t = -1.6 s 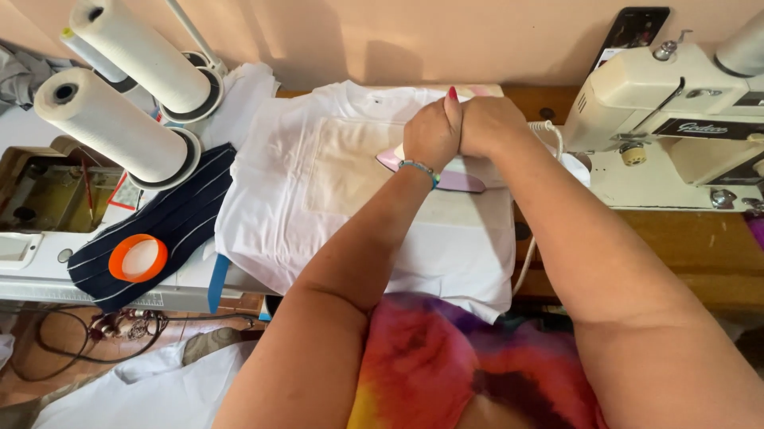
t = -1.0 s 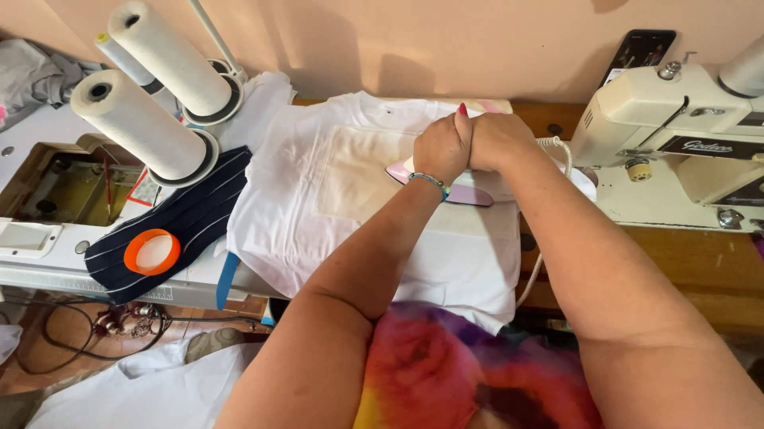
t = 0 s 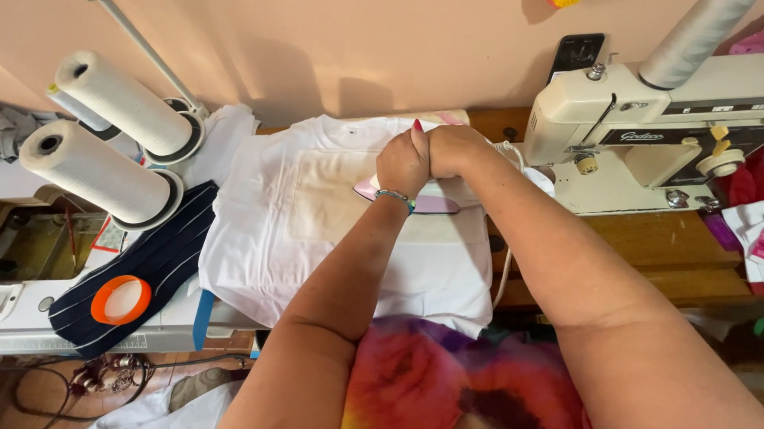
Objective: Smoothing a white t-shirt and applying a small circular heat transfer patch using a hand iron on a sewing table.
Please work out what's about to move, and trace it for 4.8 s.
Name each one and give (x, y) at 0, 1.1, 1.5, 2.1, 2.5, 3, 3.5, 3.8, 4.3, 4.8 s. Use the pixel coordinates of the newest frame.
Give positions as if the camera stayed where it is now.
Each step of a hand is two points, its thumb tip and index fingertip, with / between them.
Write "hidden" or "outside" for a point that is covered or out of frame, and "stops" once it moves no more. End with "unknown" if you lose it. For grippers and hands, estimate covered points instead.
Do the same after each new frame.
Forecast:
right hand: (433, 152)/(436, 156) (425, 163)/(425, 159) (424, 166)/(425, 162) unknown

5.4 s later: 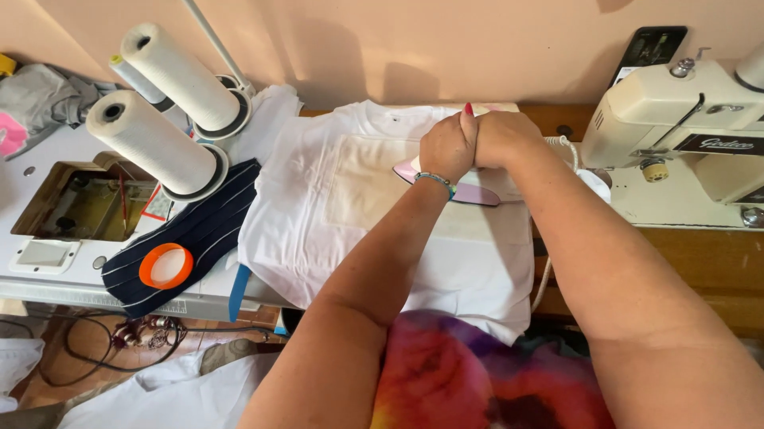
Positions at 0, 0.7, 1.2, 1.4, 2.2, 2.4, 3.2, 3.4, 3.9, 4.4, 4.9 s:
pink and white hand iron: (475, 181) (478, 190) (479, 204) (479, 211) (477, 193) (477, 182) (480, 186) (482, 191) (480, 212) (461, 199) (477, 177)
left hand: (471, 110)/(471, 137) (478, 116)/(478, 144) (476, 131)/(477, 156) (475, 140)/(476, 161) (467, 121)/(476, 151) (470, 113)/(474, 137) (471, 117)/(472, 142) (473, 123)/(473, 147) (472, 140)/(474, 162) (450, 127)/(453, 151) (472, 107)/(472, 132)
right hand: (471, 147)/(468, 146) (476, 157)/(482, 152) (486, 168)/(494, 169) (485, 177)/(492, 178) (483, 163)/(478, 165) (478, 148)/(479, 153) (482, 161)/(490, 153) (483, 172)/(488, 161) (467, 178)/(475, 176) (451, 156)/(461, 164) (460, 137)/(473, 147)

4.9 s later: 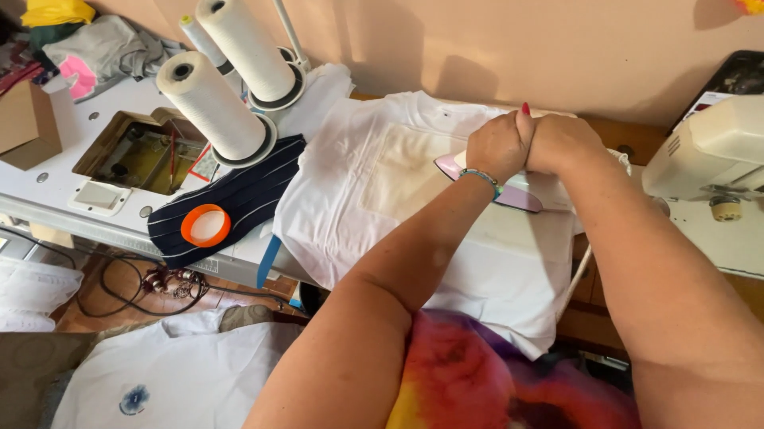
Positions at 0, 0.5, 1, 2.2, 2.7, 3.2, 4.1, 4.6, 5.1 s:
pink and white hand iron: (521, 185) (529, 201) (526, 222) (504, 186) (520, 186) (511, 180) (539, 199) (529, 232) (502, 223)
left hand: (530, 111)/(523, 137) (535, 127)/(531, 152) (535, 148)/(529, 170) (511, 110)/(508, 135) (530, 107)/(528, 133) (518, 104)/(515, 133) (546, 127)/(540, 151) (537, 159)/(532, 178) (504, 150)/(504, 169)
right hand: (512, 140)/(522, 152) (533, 163)/(540, 169) (534, 192)/(535, 184) (508, 150)/(511, 152) (528, 145)/(529, 150) (518, 141)/(523, 146) (545, 170)/(550, 167) (530, 201)/(535, 198) (502, 192)/(510, 193)

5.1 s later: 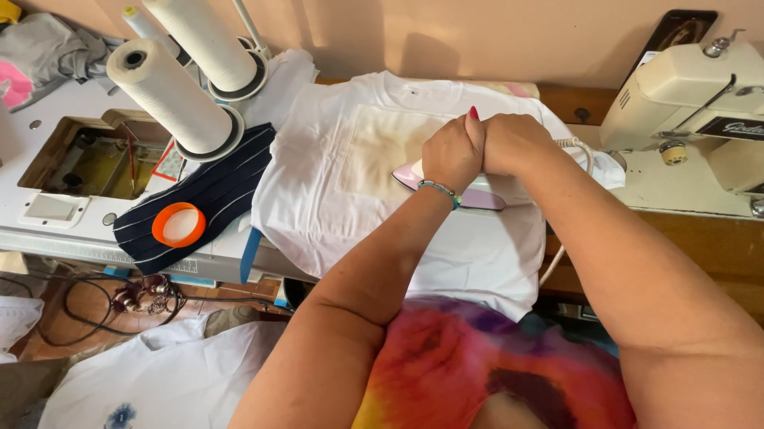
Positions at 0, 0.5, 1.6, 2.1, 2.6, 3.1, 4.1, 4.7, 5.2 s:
pink and white hand iron: (480, 186) (475, 150) (462, 141) (480, 176) (497, 178) (499, 136) (498, 199) (469, 160) (500, 145)
left hand: (475, 114)/(476, 135) (472, 77)/(471, 105) (455, 71)/(457, 100) (470, 106)/(470, 131) (493, 106)/(490, 132) (497, 61)/(496, 94) (497, 126)/(494, 147) (462, 90)/(463, 117) (503, 71)/(499, 102)
right hand: (477, 154)/(485, 155) (480, 111)/(483, 117) (468, 93)/(469, 110) (483, 129)/(487, 144) (497, 135)/(503, 146) (504, 103)/(507, 111) (496, 159)/(500, 166) (470, 126)/(475, 137) (505, 103)/(506, 116)

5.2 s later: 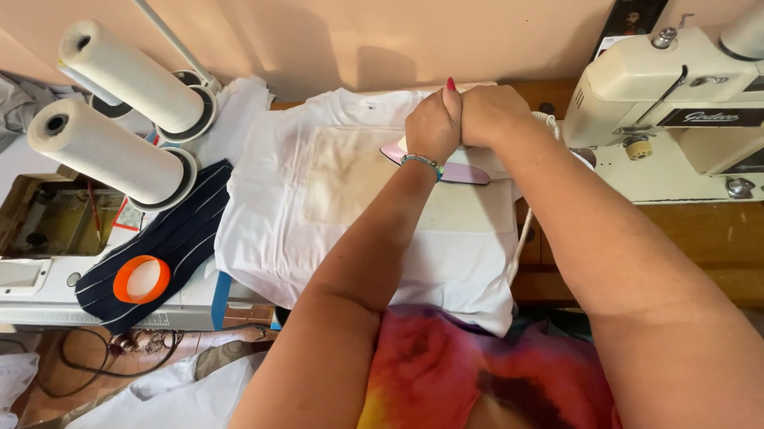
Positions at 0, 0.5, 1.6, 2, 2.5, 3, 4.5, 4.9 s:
pink and white hand iron: (463, 160) (457, 159) (465, 207) (473, 172) (432, 151) (464, 154) (457, 160) (457, 175)
left hand: (453, 85)/(457, 113) (446, 86)/(452, 114) (449, 134)/(454, 155) (466, 99)/(468, 119) (418, 79)/(425, 104) (456, 81)/(459, 108) (447, 88)/(450, 112) (445, 103)/(450, 128)
right hand: (460, 118)/(465, 128) (454, 122)/(461, 129) (462, 164)/(472, 169) (467, 133)/(479, 139) (423, 112)/(442, 121) (458, 115)/(471, 122) (450, 120)/(457, 125) (453, 143)/(459, 141)

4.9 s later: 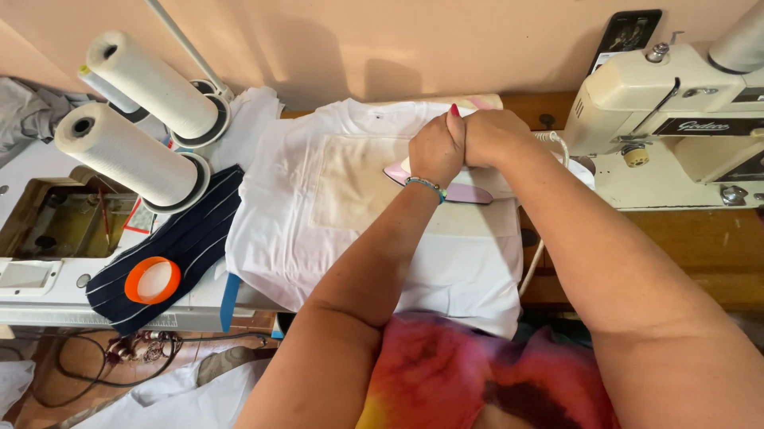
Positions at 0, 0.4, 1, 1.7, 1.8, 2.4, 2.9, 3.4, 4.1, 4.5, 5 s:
pink and white hand iron: (467, 179) (470, 210) (456, 174) (459, 197) (465, 205) (477, 175) (453, 170) (463, 196) (482, 186) (476, 167) (463, 159)
left hand: (456, 109)/(459, 134) (461, 140)/(464, 161) (445, 100)/(450, 126) (440, 128)/(447, 149) (447, 136)/(454, 158) (471, 102)/(470, 127) (438, 100)/(444, 124) (444, 127)/(450, 148) (472, 114)/(473, 138) (470, 95)/(470, 120) (455, 86)/(457, 114)
right hand: (463, 147)/(468, 146) (461, 166)/(464, 164) (446, 130)/(451, 139) (453, 153)/(458, 157) (461, 161)/(466, 164) (472, 137)/(478, 142) (448, 131)/(452, 137) (455, 160)/(458, 164) (484, 141)/(484, 154) (474, 118)/(479, 131) (460, 119)/(466, 130)

